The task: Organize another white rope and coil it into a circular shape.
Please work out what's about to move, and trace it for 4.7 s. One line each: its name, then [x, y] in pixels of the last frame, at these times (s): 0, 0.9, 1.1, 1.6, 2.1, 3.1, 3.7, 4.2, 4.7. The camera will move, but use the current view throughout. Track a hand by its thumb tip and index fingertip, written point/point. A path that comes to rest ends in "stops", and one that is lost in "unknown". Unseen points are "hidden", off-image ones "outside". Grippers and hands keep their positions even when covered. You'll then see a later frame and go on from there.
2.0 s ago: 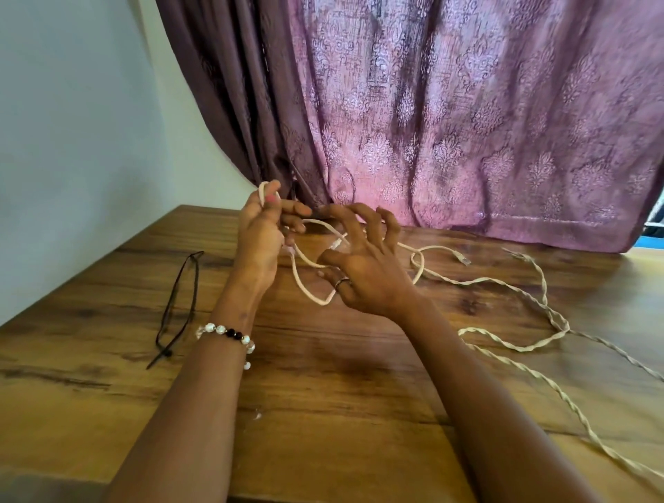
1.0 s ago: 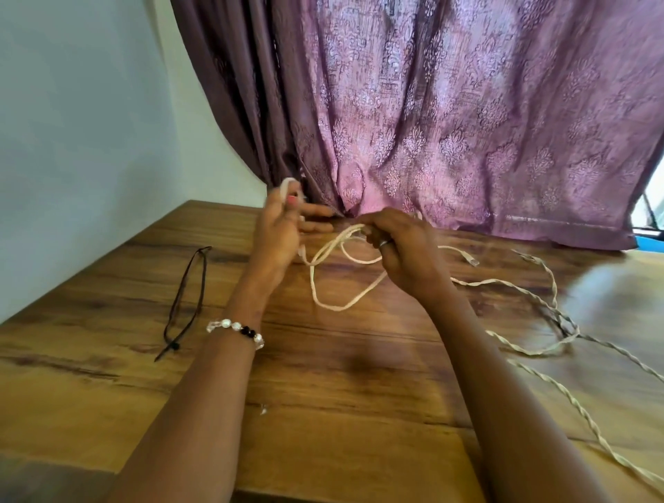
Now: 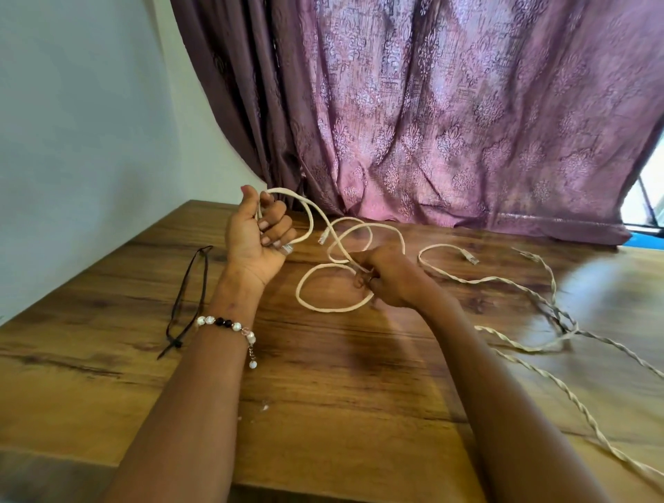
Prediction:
smooth white rope: [334, 244] [347, 242] [340, 239] [334, 254] [328, 250] [312, 233] [313, 252] [337, 240] [323, 230]
left hand: [252, 182]/[274, 198] [361, 237]/[359, 246] [348, 243]/[342, 259] [352, 239]/[344, 271] [315, 225]/[307, 249] [295, 209]/[286, 228] [293, 187]/[298, 204] [352, 245]/[362, 244] [293, 195]/[300, 212]
right hand: [371, 280]/[345, 264] [373, 261]/[368, 222] [400, 245]/[399, 217] [373, 269]/[341, 225] [395, 236]/[390, 213] [381, 232]/[382, 193] [351, 280]/[337, 271] [355, 243]/[367, 235] [374, 267]/[366, 241]

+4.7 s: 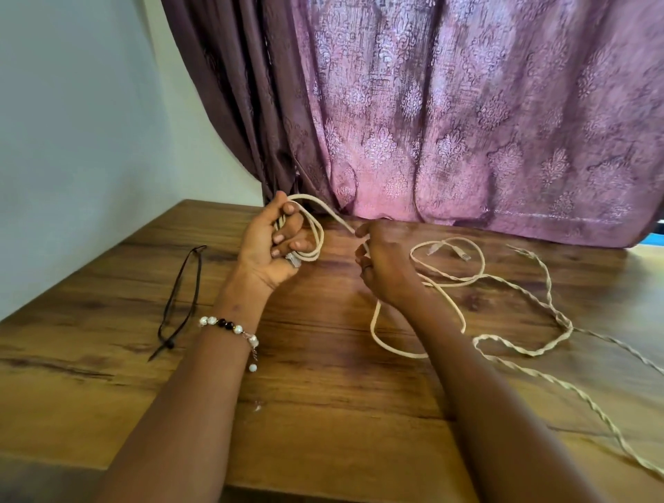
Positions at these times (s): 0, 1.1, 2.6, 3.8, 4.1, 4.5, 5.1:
smooth white rope: [316, 228] [352, 261] [267, 209] [344, 253] [343, 252] [342, 252] [282, 224]
left hand: [285, 193]/[292, 211] [351, 221]/[359, 260] [214, 185]/[226, 203] [351, 224]/[357, 262] [334, 215]/[321, 244] [323, 208]/[314, 239] [234, 198]/[243, 210]
right hand: [368, 265]/[360, 239] [365, 214]/[362, 217] [368, 251]/[361, 244] [367, 236]/[369, 230] [376, 250]/[369, 241] [359, 235]/[372, 207] [341, 292]/[324, 288]

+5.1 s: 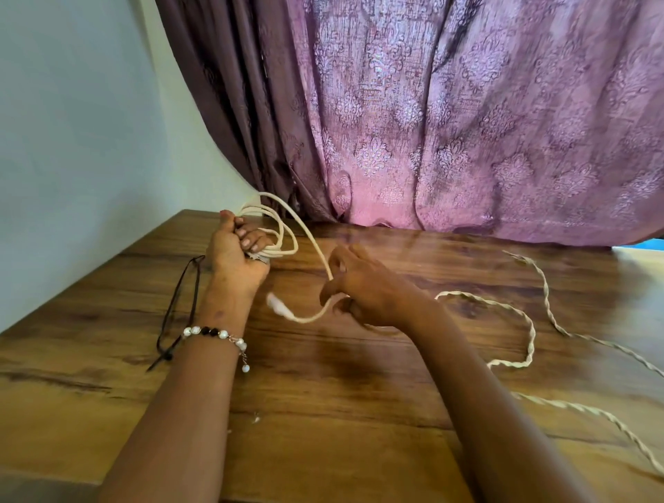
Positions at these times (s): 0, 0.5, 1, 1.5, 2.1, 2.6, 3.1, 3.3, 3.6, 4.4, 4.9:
smooth white rope: [280, 233] [329, 258] [354, 275] [346, 263] [346, 264] [340, 270] [335, 285] [331, 292] [330, 289] [327, 291] [285, 309]
left hand: [232, 208]/[241, 220] [334, 227]/[348, 241] [343, 219]/[357, 261] [333, 229]/[334, 247] [339, 224]/[338, 248] [326, 208]/[335, 253] [327, 216]/[331, 262] [321, 213]/[327, 265] [311, 216]/[313, 252] [320, 254]/[329, 260] [195, 290]/[203, 292]
right hand: [339, 301]/[322, 297] [326, 247]/[331, 251] [379, 226]/[381, 234] [367, 222]/[353, 243] [352, 239]/[351, 240] [350, 232]/[338, 248] [343, 276]/[342, 246] [340, 270]/[328, 235] [340, 268]/[322, 253] [341, 247]/[334, 253] [303, 262]/[306, 270]

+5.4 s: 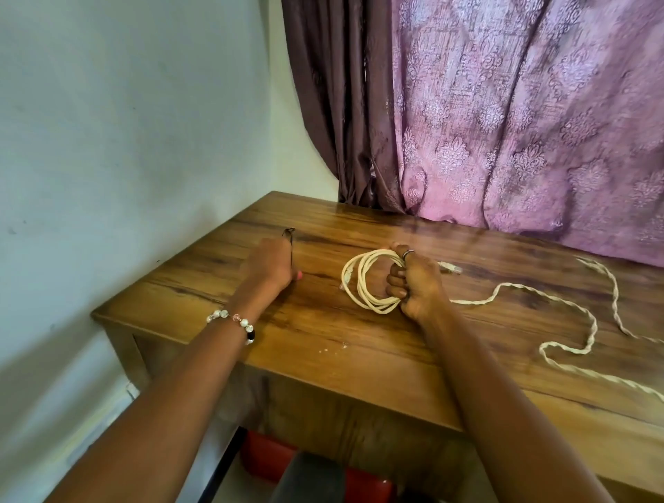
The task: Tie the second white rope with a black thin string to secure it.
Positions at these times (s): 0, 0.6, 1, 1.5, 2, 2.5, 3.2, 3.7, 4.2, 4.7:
smooth white rope: [372, 281] [373, 279] [373, 276] [371, 274] [403, 253] [423, 243] [420, 250] [416, 255] stops
thin black zip tie: [292, 254] [301, 248] [306, 242] [322, 241] [359, 256] [384, 280] [388, 272] [397, 229] [377, 227] [397, 264]
left hand: [304, 272]/[288, 270] [306, 249]/[296, 260] [313, 247]/[301, 246] [333, 238]/[323, 245] [394, 230]/[392, 238] [408, 241]/[407, 247] [414, 236]/[417, 235] [395, 212]/[405, 214] [351, 193]/[352, 191] [400, 223]/[409, 227]
right hand: [393, 248]/[391, 250] [392, 245]/[391, 249] [393, 242]/[396, 249] [392, 238]/[398, 246] [426, 224]/[430, 235] [449, 225]/[446, 227] [437, 219]/[424, 216] [438, 214]/[423, 217] [429, 218]/[421, 219] [432, 218]/[424, 218]

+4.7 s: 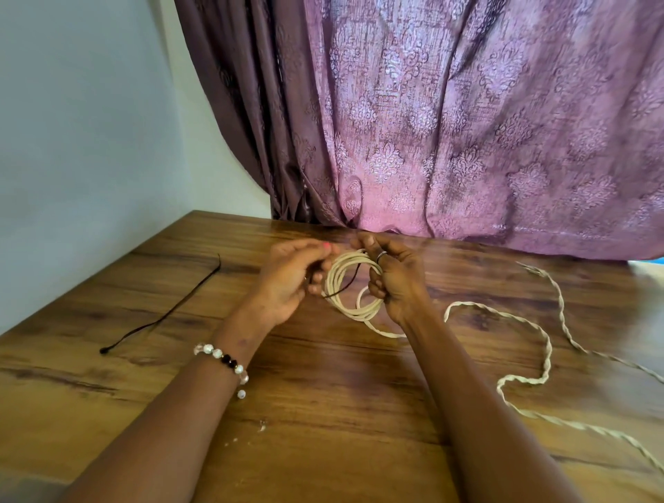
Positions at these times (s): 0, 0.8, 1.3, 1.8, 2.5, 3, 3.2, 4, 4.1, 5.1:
smooth white rope: [354, 285] [346, 292] [346, 293] [345, 293] [345, 293] [343, 295] [344, 296] [345, 295] [345, 295] [348, 301]
left hand: [329, 249]/[340, 254] [337, 249]/[345, 258] [337, 250]/[345, 258] [337, 252]/[346, 257] [336, 248]/[343, 260] [337, 252]/[342, 262] [338, 252]/[345, 262] [340, 252]/[343, 263] [341, 250]/[345, 262] [336, 243]/[327, 226]
right hand: [366, 240]/[358, 240] [350, 246]/[340, 241] [350, 245]/[338, 247] [348, 249]/[343, 243] [350, 249]/[343, 243] [349, 251]/[341, 245] [349, 250]/[342, 245] [352, 251]/[343, 246] [353, 248]/[342, 247] [346, 253]/[335, 255]

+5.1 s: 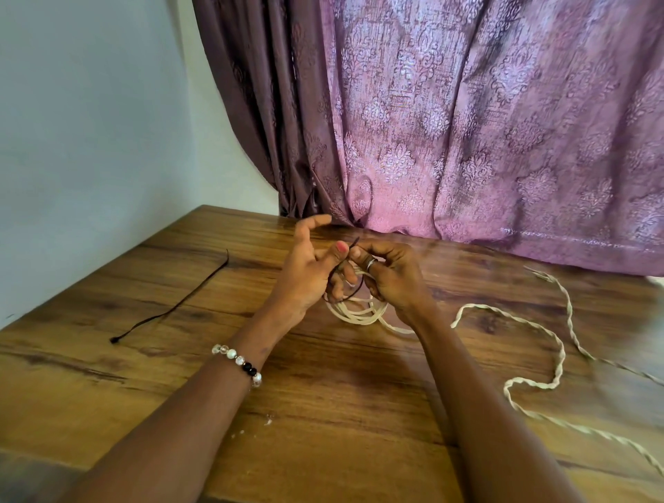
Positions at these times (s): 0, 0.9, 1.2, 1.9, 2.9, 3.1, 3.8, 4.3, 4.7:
smooth white rope: [356, 299] [345, 310] [349, 306] [330, 317] [335, 302] [333, 303] [344, 298] stops
thin black zip tie: [344, 283] [333, 263] [346, 261] [304, 249] [322, 250] [320, 250] [357, 205] [372, 203] [377, 218]
left hand: [346, 241]/[338, 223] [264, 214]/[275, 225] [344, 239]/[352, 241] [283, 222]/[300, 234] [327, 234]/[338, 239] [320, 234]/[333, 240] [338, 225]/[343, 220] [357, 254]/[353, 244] [357, 256]/[357, 250]
right hand: [356, 251]/[345, 253] [335, 261]/[327, 275] [345, 252]/[333, 264] [317, 270]/[301, 280] [329, 255]/[323, 259] [329, 257]/[321, 260] [341, 252]/[337, 248] [359, 249]/[353, 247] [367, 228]/[367, 227]

